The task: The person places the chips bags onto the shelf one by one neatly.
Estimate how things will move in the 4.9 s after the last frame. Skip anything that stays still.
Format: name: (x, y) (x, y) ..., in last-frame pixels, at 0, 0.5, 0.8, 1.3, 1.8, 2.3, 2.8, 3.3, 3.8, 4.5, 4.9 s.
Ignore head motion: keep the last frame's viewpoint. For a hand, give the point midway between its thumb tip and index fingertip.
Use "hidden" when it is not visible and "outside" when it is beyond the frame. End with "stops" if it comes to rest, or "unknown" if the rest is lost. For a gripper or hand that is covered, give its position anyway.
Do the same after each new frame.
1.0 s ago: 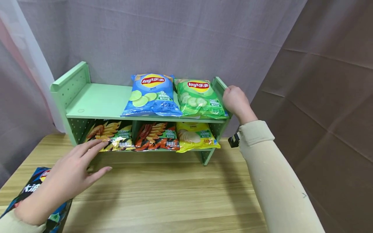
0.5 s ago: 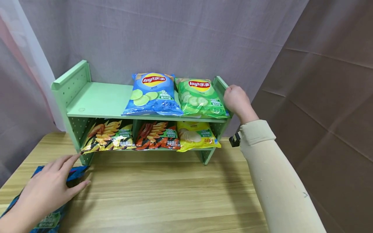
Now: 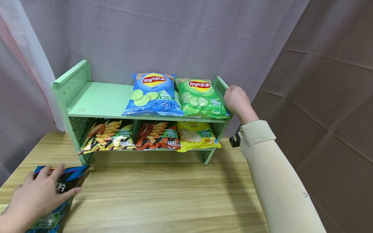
black and blue Lay's wavy chips bag: (43, 201) (45, 201) (51, 201) (69, 204) (87, 203) (94, 202) (96, 202) (99, 201) (103, 201) (109, 195) (107, 185)
left hand: (79, 177) (78, 179) (81, 180) (95, 183) (108, 181) (105, 180) (98, 185) (103, 182) (111, 183) (118, 177) (107, 167)

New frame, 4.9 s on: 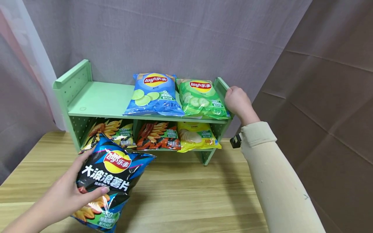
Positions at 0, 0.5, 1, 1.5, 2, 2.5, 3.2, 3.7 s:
black and blue Lay's wavy chips bag: (108, 185) (98, 151) (92, 100) (100, 86) (107, 96) (105, 96) (97, 91) (98, 87)
left hand: (108, 167) (95, 142) (88, 92) (94, 75) (103, 83) (119, 101) (113, 108) (113, 103)

